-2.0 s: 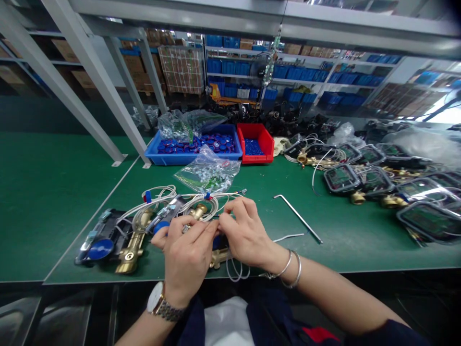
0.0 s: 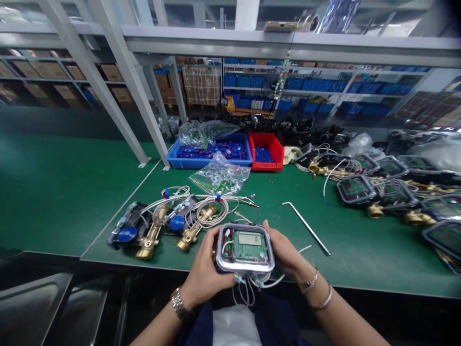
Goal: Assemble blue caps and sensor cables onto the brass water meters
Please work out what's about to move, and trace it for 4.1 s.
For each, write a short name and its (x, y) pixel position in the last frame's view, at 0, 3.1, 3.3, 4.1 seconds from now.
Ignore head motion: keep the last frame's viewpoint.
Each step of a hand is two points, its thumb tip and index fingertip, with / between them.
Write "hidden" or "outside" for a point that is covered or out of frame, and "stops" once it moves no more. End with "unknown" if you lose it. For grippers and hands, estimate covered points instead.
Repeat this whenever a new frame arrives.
brass water meter with blue cap and coiled cable: (191, 220) (191, 220) (191, 220) (188, 241)

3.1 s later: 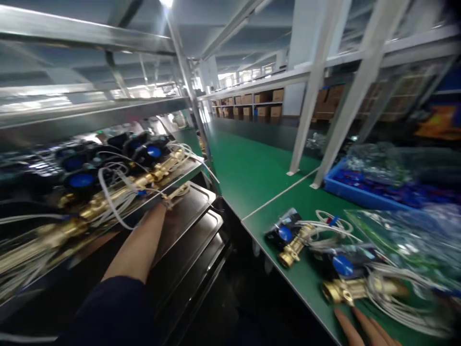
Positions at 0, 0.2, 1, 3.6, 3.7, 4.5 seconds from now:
brass water meter with blue cap and coiled cable: (360, 277) (360, 277) (358, 298) hidden hidden hidden
brass water meter with blue cap and tagged cable: (292, 238) (292, 238) (292, 238) (292, 238) (292, 238) (327, 275)

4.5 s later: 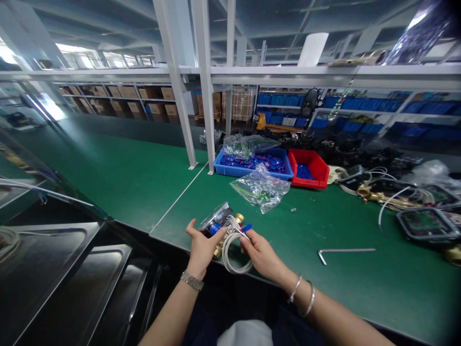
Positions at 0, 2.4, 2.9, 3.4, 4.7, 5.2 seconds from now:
brass water meter with black housing and white cable: (429, 227) (429, 227) (429, 227) (429, 227) hidden (266, 244)
brass water meter with black housing and white cable: hidden outside outside outside (334, 235) (339, 231)
right hand: (240, 237)/(237, 245) (422, 237)/(428, 236) outside outside (333, 234)/(332, 215) (350, 227)/(346, 213)

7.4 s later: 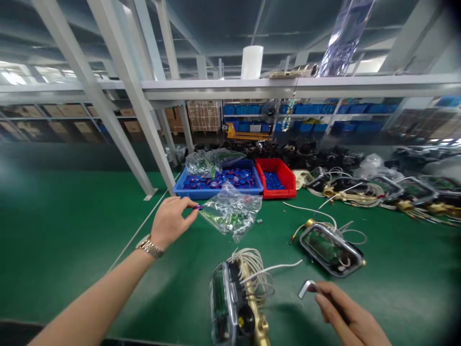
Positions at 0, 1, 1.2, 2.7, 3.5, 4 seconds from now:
long steel hex key: (324, 294) (333, 315) (331, 315) (287, 316) (289, 325) outside
round blue cap: (198, 208) (185, 283) (201, 289) (244, 319) (242, 309) hidden
left hand: (197, 210)/(195, 208) (188, 287)/(183, 275) (204, 296)/(199, 279) (251, 323)/(252, 309) (250, 306)/(250, 299) unknown
right hand: (315, 300)/(307, 290) (329, 320)/(319, 309) (324, 318)/(309, 294) (265, 320)/(249, 305) outside/(301, 338) outside

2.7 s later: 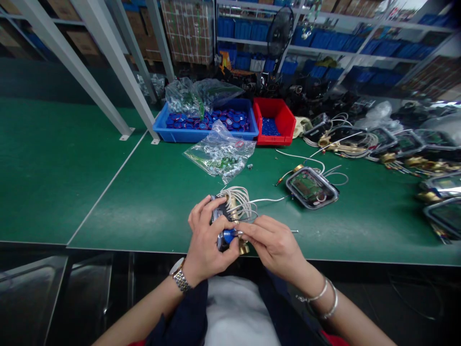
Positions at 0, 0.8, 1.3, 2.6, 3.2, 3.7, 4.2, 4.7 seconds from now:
long steel hex key: (265, 232) (264, 239) (170, 282) (250, 215) (243, 248) (247, 254) (243, 249) (243, 257)
brass water meter with black housing and white cable: (229, 223) (228, 220) hidden (213, 206) (211, 197) stops
round blue cap: (228, 235) (226, 228) hidden (215, 213) (216, 203) stops
left hand: (233, 238)/(235, 229) (233, 227)/(234, 223) unknown
right hand: (246, 235)/(232, 226) (286, 266)/(273, 245) (168, 276)/(179, 256) (272, 221)/(271, 213) (241, 298)/(232, 272) (255, 256)/(233, 253) (239, 252)/(231, 252) (245, 261)/(233, 264)

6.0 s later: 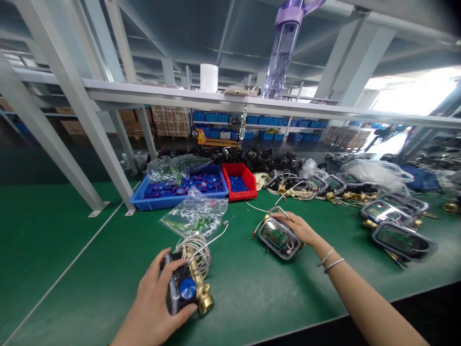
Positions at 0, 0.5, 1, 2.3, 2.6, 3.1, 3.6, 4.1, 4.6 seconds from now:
long steel hex key: (290, 219) (274, 234) hidden (280, 242) (281, 243) (280, 238) (314, 270) (313, 265) (301, 273)
brass water meter with black housing and white cable: (279, 236) (255, 249) hidden (256, 261) (255, 262) (255, 265) (255, 264) (264, 264) (264, 266)
round blue cap: hidden hidden hidden (121, 303) (128, 279) (263, 275) (255, 270) (269, 274) (269, 276)
left hand: (188, 299)/(183, 262) (171, 213)/(171, 213) (183, 188)/(180, 184) (127, 305)/(118, 294) (138, 282)/(124, 274) (268, 286)/(267, 266) (261, 272)/(259, 267) (279, 280)/(273, 271) (275, 281)/(272, 271)
right hand: (281, 214)/(275, 216) (265, 236)/(256, 233) unknown

